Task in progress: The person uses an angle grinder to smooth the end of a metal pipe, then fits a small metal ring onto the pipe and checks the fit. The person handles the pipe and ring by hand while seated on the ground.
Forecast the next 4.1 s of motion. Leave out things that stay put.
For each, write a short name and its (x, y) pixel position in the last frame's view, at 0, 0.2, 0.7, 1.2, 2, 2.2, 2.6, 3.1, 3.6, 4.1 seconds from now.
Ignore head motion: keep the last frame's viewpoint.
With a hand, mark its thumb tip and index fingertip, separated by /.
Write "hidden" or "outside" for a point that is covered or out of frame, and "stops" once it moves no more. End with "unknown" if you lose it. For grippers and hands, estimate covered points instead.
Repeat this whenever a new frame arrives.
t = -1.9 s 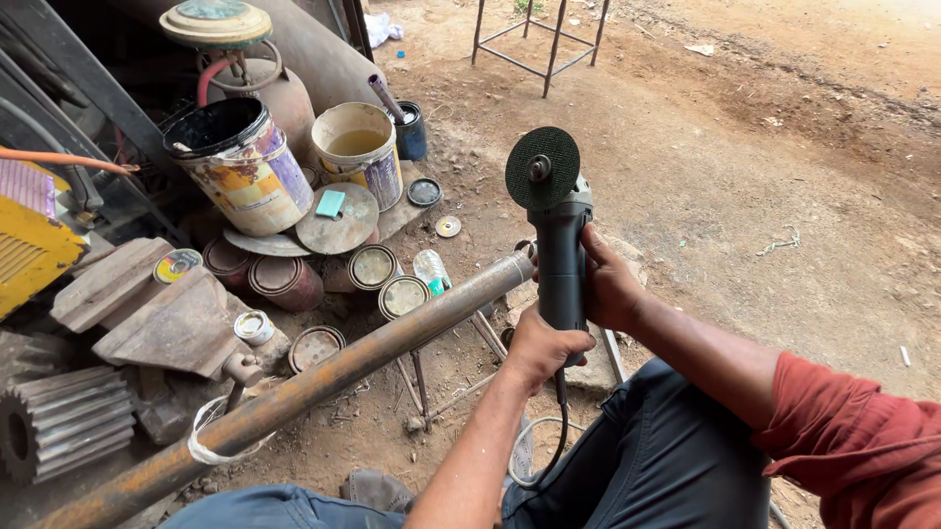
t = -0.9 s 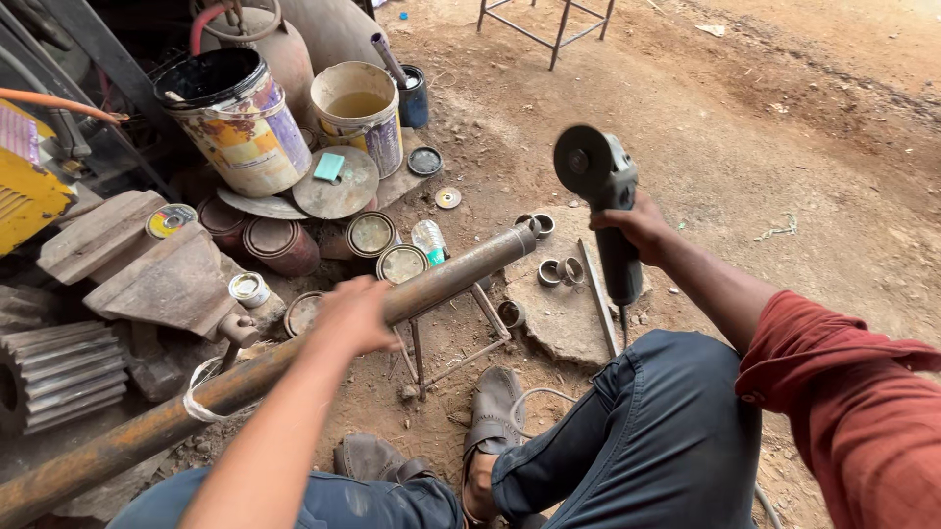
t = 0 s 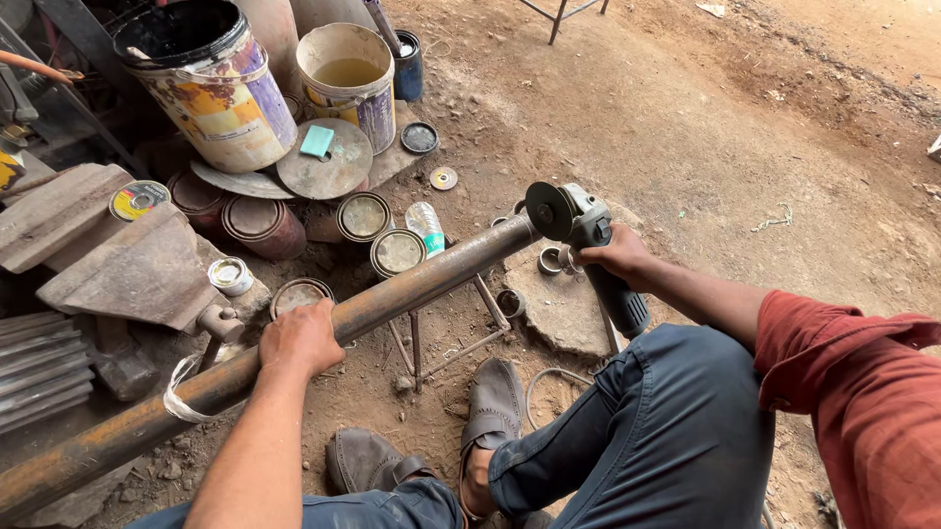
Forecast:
long rusty metal pipe: (272, 356) (272, 352) (268, 348) (266, 345) (261, 351) (259, 354) (252, 362) (250, 366) (253, 361) (247, 367)
left hand: (329, 347)/(325, 323) (332, 347)/(325, 319) (331, 348)/(323, 318) (329, 346)/(323, 319) (330, 345)/(325, 320) (330, 345)/(326, 320) (335, 343)/(329, 319) (345, 347)/(339, 301) (328, 333)/(332, 309) (334, 335)/(335, 313)

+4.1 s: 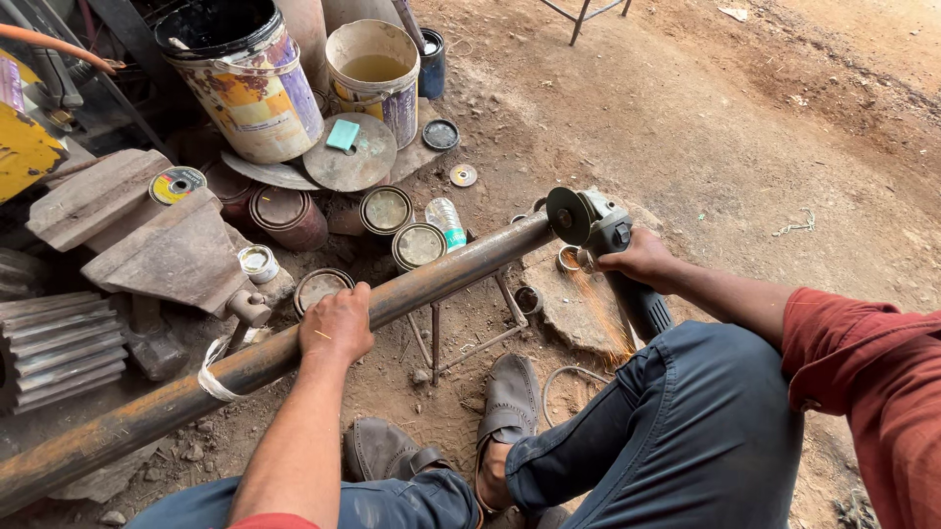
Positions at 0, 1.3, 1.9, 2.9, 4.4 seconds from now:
left hand: (356, 326)/(358, 305) (358, 326)/(356, 304) (359, 326)/(357, 303) (373, 334)/(366, 300) (376, 331)/(366, 299)

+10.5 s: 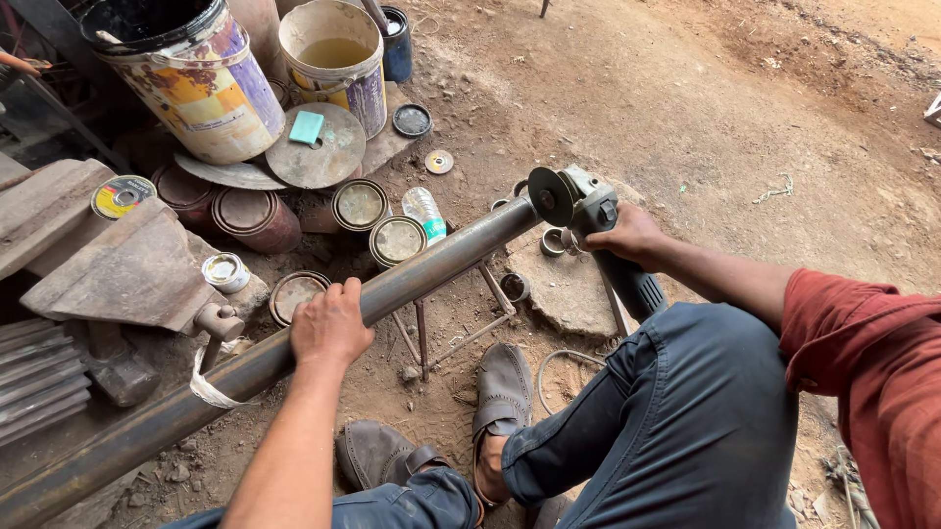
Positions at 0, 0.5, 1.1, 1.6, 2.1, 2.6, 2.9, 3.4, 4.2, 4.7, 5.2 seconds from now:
long rusty metal pipe: (279, 354) (282, 354) (284, 352) (289, 349) (301, 344) (303, 342) (301, 351) (292, 351) stops

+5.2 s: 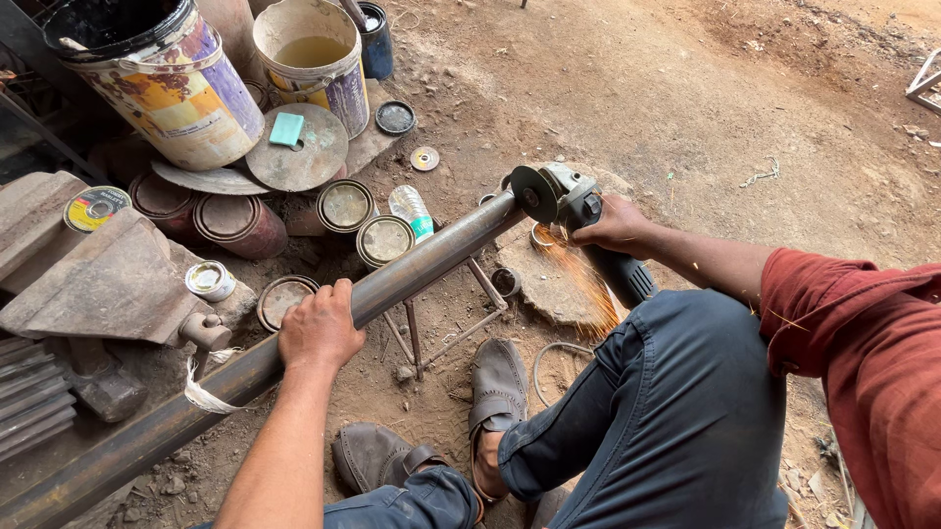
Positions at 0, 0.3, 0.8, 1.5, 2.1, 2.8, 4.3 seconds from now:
long rusty metal pipe: (275, 356) (276, 355) (275, 356) (276, 356) (280, 353) (298, 348) (286, 350)

